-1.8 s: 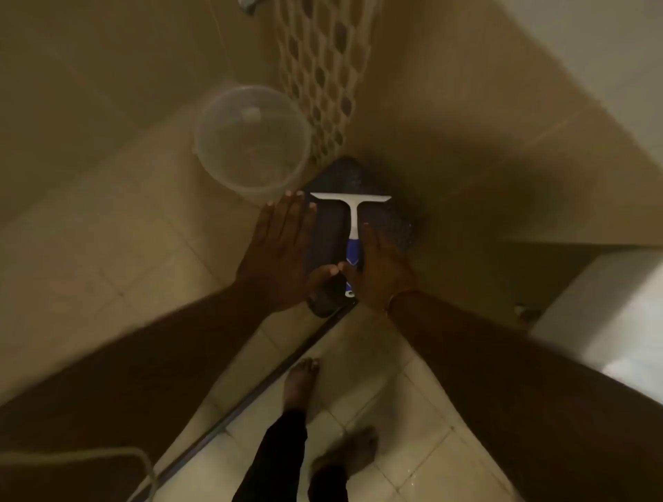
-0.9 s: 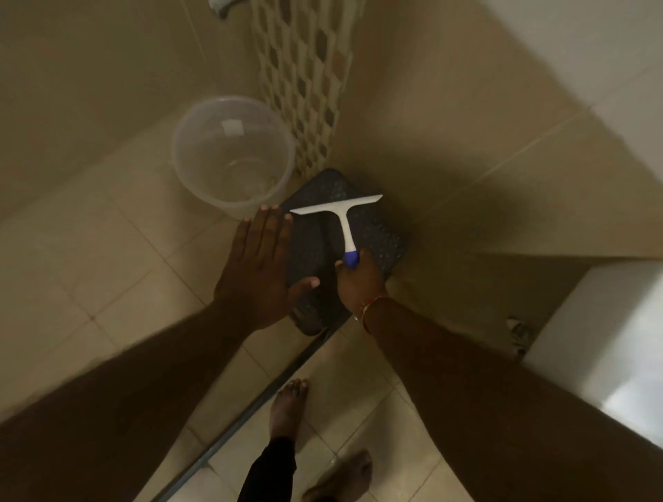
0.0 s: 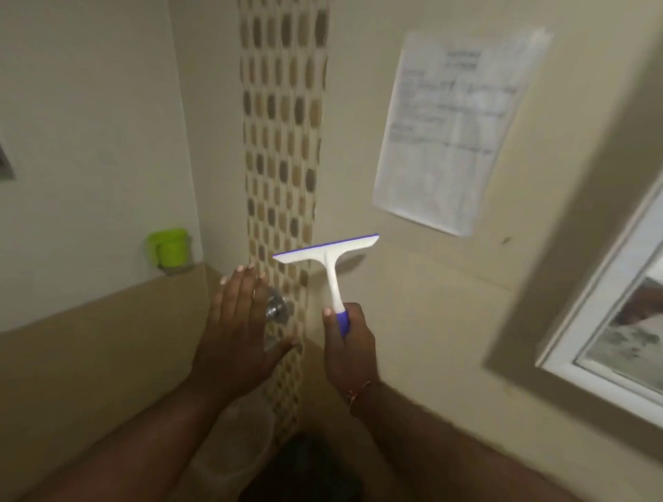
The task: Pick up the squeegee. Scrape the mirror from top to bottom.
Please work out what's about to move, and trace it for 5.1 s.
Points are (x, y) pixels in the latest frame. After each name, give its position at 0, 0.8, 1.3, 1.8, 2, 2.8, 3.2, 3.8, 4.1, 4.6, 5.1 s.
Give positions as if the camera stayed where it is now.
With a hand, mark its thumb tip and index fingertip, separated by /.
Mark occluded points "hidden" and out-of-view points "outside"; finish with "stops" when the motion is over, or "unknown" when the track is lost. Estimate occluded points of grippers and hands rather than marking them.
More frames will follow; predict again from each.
white squeegee with blue handle: (334, 283) outside outside outside outside outside outside outside outside outside outside
left hand: (296, 333)/(258, 274) outside outside outside outside outside outside outside outside outside (630, 444)/(594, 315)
right hand: (330, 309)/(332, 325) outside outside outside outside outside outside outside outside outside outside

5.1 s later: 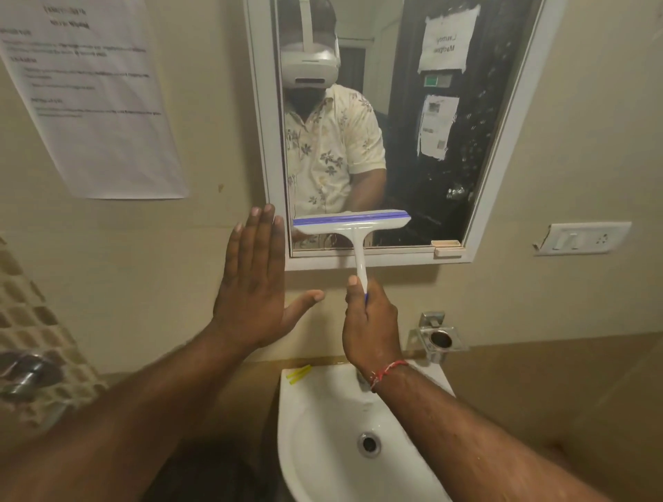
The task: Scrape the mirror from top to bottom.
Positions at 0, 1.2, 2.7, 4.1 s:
white squeegee with blue handle: (359, 254) (401, 214) outside (480, 84)
left hand: (319, 287)/(273, 218) (327, 278)/(277, 207) (408, 91)/outside (396, 190)/(346, 107)
right hand: (357, 277)/(350, 298) (399, 239)/(379, 265) outside (480, 101)/(448, 123)

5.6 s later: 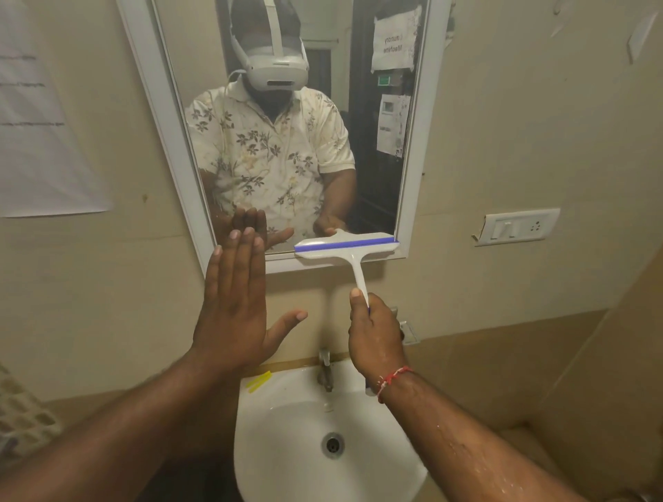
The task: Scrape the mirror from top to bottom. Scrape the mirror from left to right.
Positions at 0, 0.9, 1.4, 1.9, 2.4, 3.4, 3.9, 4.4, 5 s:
white squeegee with blue handle: (358, 275) (370, 367) (362, 325) (287, 128) outside outside outside outside outside
left hand: (302, 306)/(255, 240) (294, 340)/(248, 280) (296, 324)/(250, 263) (249, 188)/(164, 88) (178, 91)/outside (195, 64)/outside (200, 64)/outside (248, 55)/outside (309, 58)/outside
right hand: (358, 288)/(351, 315) (369, 374)/(363, 401) (363, 340)/(359, 369) (308, 153)/(330, 191) outside/(236, 35) outside/(248, 19) outside/(254, 20) outside/(302, 25) outside/(392, 20)

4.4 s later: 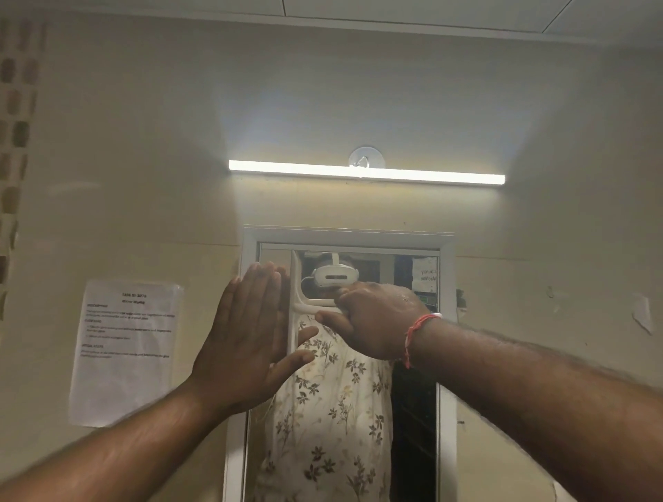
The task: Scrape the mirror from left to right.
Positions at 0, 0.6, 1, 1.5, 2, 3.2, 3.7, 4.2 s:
white squeegee with blue handle: (313, 309) (385, 313) (438, 316) (468, 318) (480, 319) (291, 415) (273, 413) (278, 413)
left hand: (307, 347)/(276, 274) (349, 351)/(322, 279) (403, 359)/(371, 284) (449, 370)/(411, 291) (430, 378)/(394, 299) (260, 443)/(226, 364) (253, 439)/(218, 363) (265, 436)/(233, 361)
right hand: (316, 309)/(346, 324) (391, 315)/(410, 324) (449, 316)/(493, 340) (476, 316)/(519, 340) (489, 317)/(531, 343) (296, 420)/(333, 427) (274, 419)/(310, 427) (276, 416)/(306, 420)

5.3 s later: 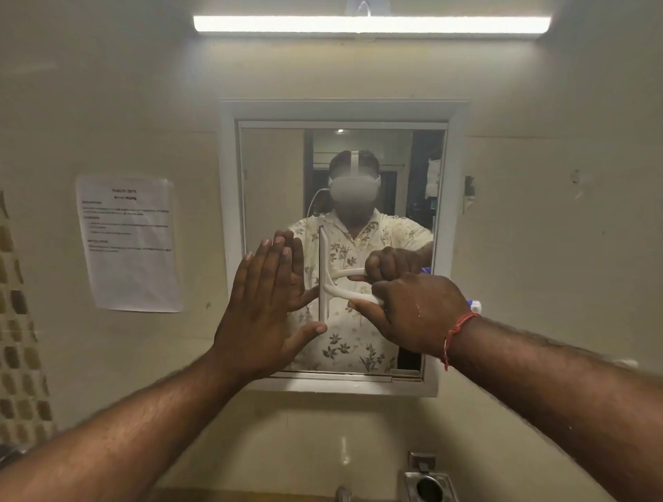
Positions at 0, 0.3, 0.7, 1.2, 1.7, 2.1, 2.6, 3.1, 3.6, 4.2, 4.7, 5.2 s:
white squeegee with blue handle: (348, 294) (405, 297) (447, 305) (466, 307) (466, 308) (377, 347) (280, 345) (274, 341) (295, 342) (356, 344) (404, 345) (439, 346)
left hand: (321, 318)/(286, 249) (358, 322)/(324, 251) (394, 331)/(360, 259) (407, 334)/(373, 262) (395, 340)/(359, 266) (327, 368)/(292, 299) (242, 378)/(203, 312) (251, 370)/(217, 304) (269, 368)/(234, 302) (310, 370)/(275, 304) (338, 371)/(304, 303) (349, 376)/(316, 305)
right hand: (352, 298)/(381, 304) (413, 305)/(440, 311) (455, 309)/(491, 324) (475, 312)/(516, 330) (478, 315)/(513, 329) (390, 357)/(422, 366) (285, 347)/(314, 354) (276, 343)/(304, 349) (300, 342)/(329, 351) (367, 350)/(389, 352) (420, 353)/(440, 355) (455, 353)/(482, 360)

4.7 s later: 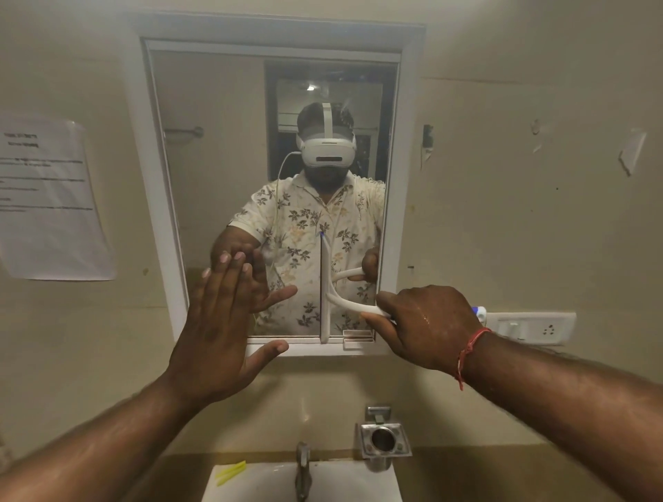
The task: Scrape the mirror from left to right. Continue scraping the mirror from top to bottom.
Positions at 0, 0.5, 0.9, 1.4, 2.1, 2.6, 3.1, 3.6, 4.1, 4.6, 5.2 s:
white squeegee with blue handle: (352, 305) (387, 305) (404, 306) (404, 300) (340, 100) (321, 71) (327, 95) (326, 200) (323, 302) (325, 341) (319, 372)
left hand: (282, 335)/(243, 264) (293, 339)/(257, 266) (306, 336)/(270, 262) (310, 332)/(272, 258) (314, 149)/(265, 29) (274, 140)/(222, 28) (279, 178)/(236, 85) (290, 245)/(249, 156) (282, 348)/(245, 268) (273, 384)/(242, 306) (267, 391)/(238, 313)
right hand: (367, 313)/(389, 314) (401, 311)/(430, 317) (420, 314)/(446, 319) (418, 308)/(453, 326) (343, 108)/(326, 149) (318, 70)/(299, 116) (331, 102)/(314, 125) (328, 211)/(308, 233) (321, 312)/(303, 340) (322, 353)/(306, 382) (321, 380)/(300, 410)

